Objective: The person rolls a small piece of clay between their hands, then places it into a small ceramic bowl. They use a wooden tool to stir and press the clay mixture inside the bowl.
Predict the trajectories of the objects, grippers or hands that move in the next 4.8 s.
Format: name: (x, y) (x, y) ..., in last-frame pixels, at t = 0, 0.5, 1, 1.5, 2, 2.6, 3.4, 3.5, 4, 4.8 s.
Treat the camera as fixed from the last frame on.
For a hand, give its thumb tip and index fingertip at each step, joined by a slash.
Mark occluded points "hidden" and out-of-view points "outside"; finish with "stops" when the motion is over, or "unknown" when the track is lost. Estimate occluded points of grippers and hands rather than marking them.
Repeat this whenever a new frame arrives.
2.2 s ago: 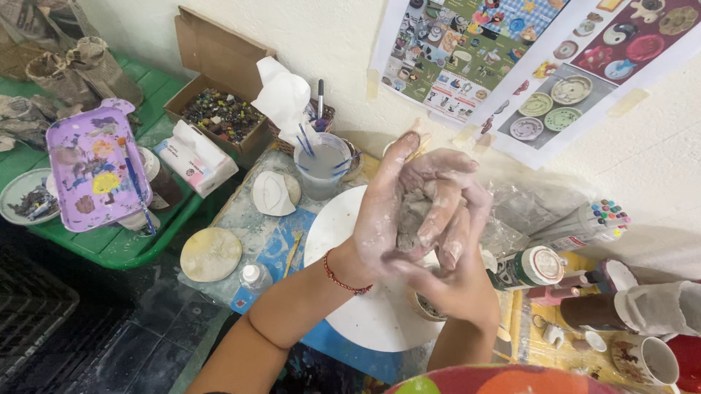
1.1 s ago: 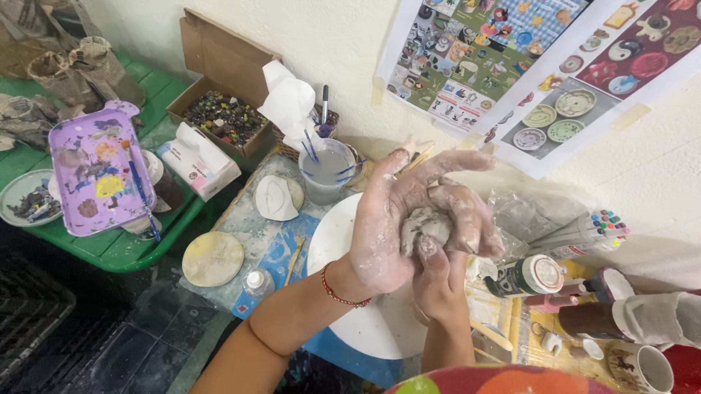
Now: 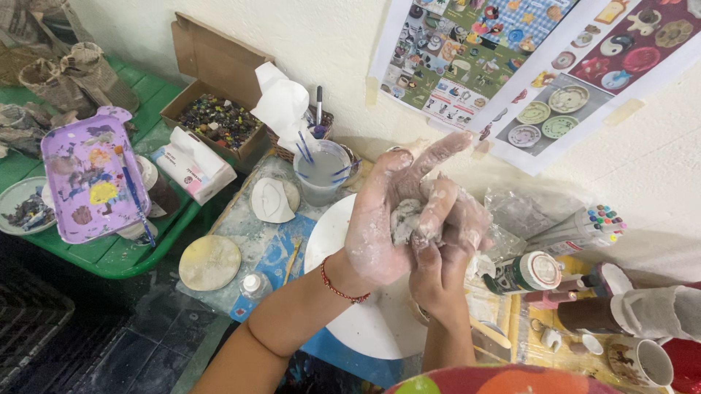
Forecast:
grey lump of clay: (407, 221) (413, 214) (428, 218) (419, 219) (430, 225) (445, 245) (441, 235) (458, 248) hidden hidden
left hand: (399, 151)/(467, 148) (406, 157)/(459, 145) (393, 152)/(502, 171) (375, 140)/(483, 151) (365, 166)/(474, 117) (396, 241)/(476, 114) (422, 157)/(509, 145) (467, 181)/(551, 179) (509, 279)/(581, 225) (391, 170)/(466, 154)
right hand: (426, 241)/(437, 195) (432, 274)/(429, 201) (435, 225)/(437, 195) (421, 228)/(425, 194) (437, 233)/(430, 195) (438, 245)/(430, 213) (511, 252)/(527, 186) (571, 257)/(551, 170) (553, 259)/(567, 201) (418, 198)/(433, 127)

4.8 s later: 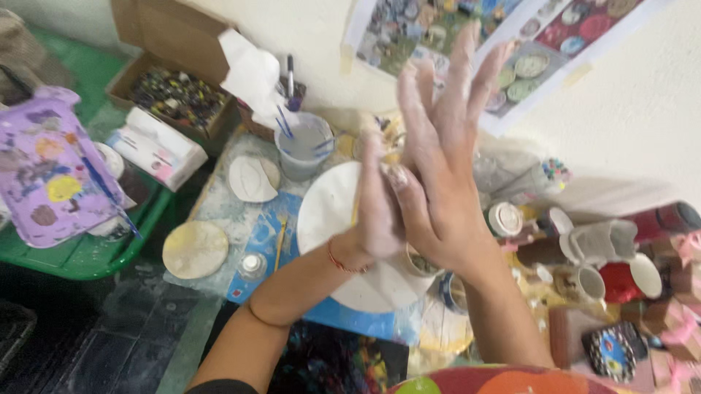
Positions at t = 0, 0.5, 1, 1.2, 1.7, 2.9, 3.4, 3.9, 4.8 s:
grey lump of clay: hidden hidden (434, 306) (412, 327) hidden hidden hidden hidden hidden
left hand: (365, 128)/(442, 101) (319, 162)/(406, 83) (321, 328)/(392, 199) (349, 322)/(364, 203) (352, 306)/(384, 208) (392, 275)/(435, 197) (404, 323)/(430, 167) (453, 349)/(504, 216) (459, 391)/(466, 202)
right hand: (400, 156)/(409, 74) (416, 190)/(439, 85) (474, 280)/(526, 185) (430, 364)/(491, 257) outside/(432, 292) (413, 328)/(460, 236) (462, 386)/(553, 246) (471, 362)/(540, 258) (422, 376)/(543, 282)

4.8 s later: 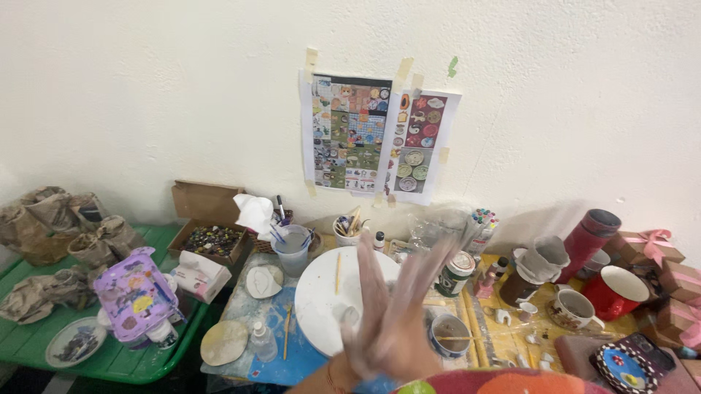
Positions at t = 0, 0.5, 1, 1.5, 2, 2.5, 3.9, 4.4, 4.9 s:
grey lump of clay: hidden hidden (378, 314) (344, 318) (355, 329) (352, 304) hidden (342, 309) (338, 307)
left hand: (358, 308)/(360, 236) (334, 328)/(359, 246) (320, 335)/(354, 261) (274, 313)/(303, 231) (311, 321)/(318, 243) (296, 333)/(320, 252) (370, 319)/(365, 294) (346, 287)/(348, 305) (338, 279)/(331, 307)
right hand: (352, 322)/(396, 258) (347, 309)/(398, 251) (390, 289)/(402, 219) (347, 325)/(388, 256) (388, 308)/(421, 248) (371, 286)/(417, 231) (427, 342)/(443, 317) (421, 334)/(432, 308) (413, 338)/(420, 313)

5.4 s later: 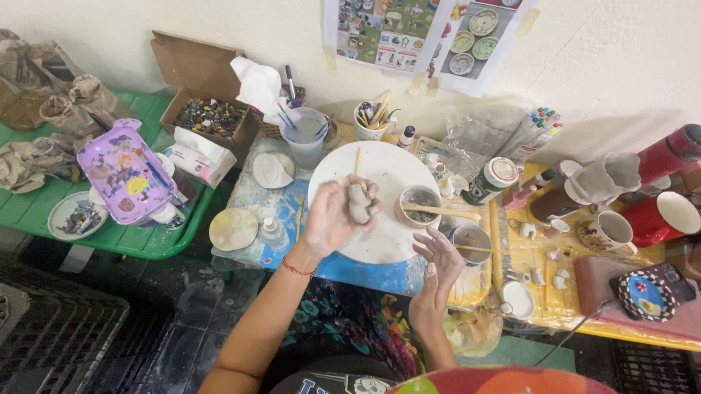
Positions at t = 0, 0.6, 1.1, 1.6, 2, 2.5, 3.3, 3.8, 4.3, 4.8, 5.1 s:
grey lump of clay: (359, 202) (362, 211) (352, 216) (360, 199) (365, 187) (392, 162) (396, 184) stops
small ceramic bowl of clay mixture: (418, 206) (418, 206) (418, 206) (418, 206) (418, 206) (418, 206) (412, 234) (397, 244) (391, 246) (383, 245) (372, 243)
flat wooden sculpting tool: (440, 211) (440, 211) (440, 211) (440, 211) (440, 211) (447, 213) (447, 244) (424, 258) (411, 252) (402, 253) (389, 251)
left hand: (338, 178)/(358, 191) (368, 186)/(369, 197) (342, 176)/(345, 220) (361, 185)/(365, 217) (367, 166)/(374, 159) (388, 172)/(403, 135) (416, 255)/(421, 202) (393, 260)/(416, 220) (392, 274)/(398, 219) (384, 272)/(391, 220) (376, 267)/(379, 218)
right hand: (433, 263)/(443, 238) (429, 267)/(436, 244) (430, 271)/(435, 248) (437, 271)/(438, 248) (456, 234)/(461, 216) (456, 214)/(459, 212) (453, 255)/(460, 250) (432, 271)/(443, 266) (418, 249)/(426, 246) (408, 253)/(413, 252) (397, 252)/(404, 254)

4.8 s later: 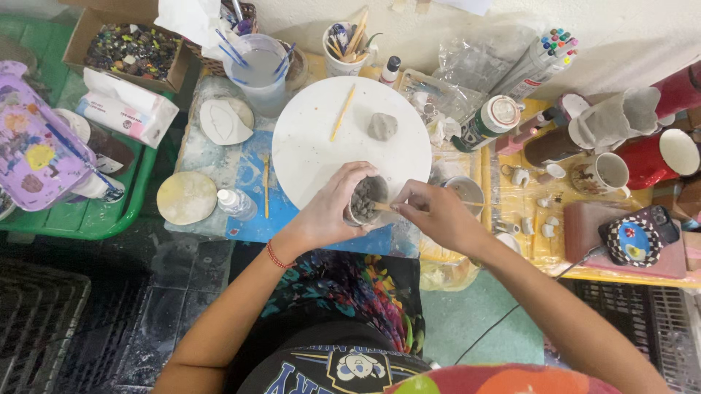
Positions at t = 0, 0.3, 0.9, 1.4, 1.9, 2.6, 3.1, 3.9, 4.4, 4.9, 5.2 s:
small ceramic bowl of clay mixture: (367, 199) (354, 198) (345, 190) (361, 194) (364, 197) (355, 197) (357, 194) (359, 186) (358, 191) (367, 203) (365, 199)
flat wooden sculpting tool: (389, 208) (373, 206) (358, 198) (387, 193) (382, 194) (368, 195) (370, 203) (388, 193) (371, 185) (380, 204) (392, 204)
left hand: (370, 231)/(376, 173) (360, 227)/(362, 171) (355, 223)/(350, 161) (368, 227)/(366, 164) (367, 231)/(370, 172) (357, 231)/(364, 167) (360, 228)/(364, 164) (372, 219)/(360, 155) (362, 229)/(365, 166) (368, 236)/(371, 172) (368, 231)/(373, 173)
right hand: (396, 208)/(401, 206) (384, 208)/(391, 208) (368, 194)/(370, 193) (397, 201)/(410, 200) (390, 197)/(400, 191) (379, 199)/(378, 190) (382, 201)/(382, 201) (396, 203)/(407, 199) (380, 187)/(386, 181) (392, 204)/(388, 204) (409, 207)/(416, 205)

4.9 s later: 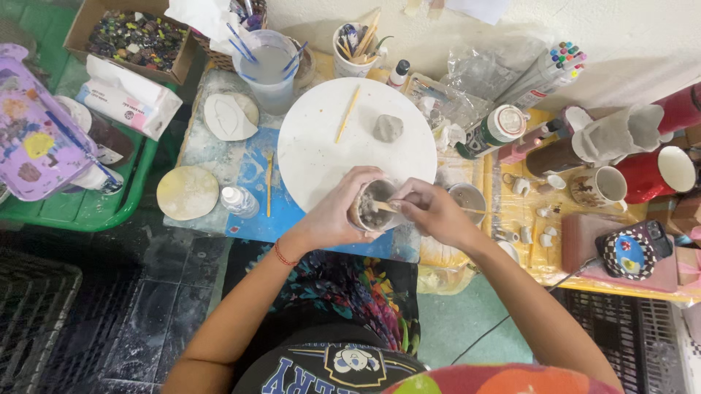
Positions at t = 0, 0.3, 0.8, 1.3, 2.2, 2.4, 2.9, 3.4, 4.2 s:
flat wooden sculpting tool: (388, 207) (403, 208) (391, 202) (381, 214) (397, 200) (390, 203) (382, 215) (382, 222) (399, 200)
left hand: (375, 238)/(381, 175) (375, 233)/(384, 176) (377, 236)/(392, 190) (380, 228)/(379, 173) (382, 225)/(379, 169) (381, 224)/(378, 168) (389, 225)/(378, 168) (380, 231)/(378, 171) (384, 233)/(388, 176)
right hand: (399, 207)/(395, 206) (418, 211)/(425, 209) (402, 199)/(402, 198) (393, 215)/(393, 216) (402, 213)/(414, 212) (395, 214)/(409, 211) (393, 218)/(394, 215) (394, 221)/(387, 223) (420, 223)/(412, 206)

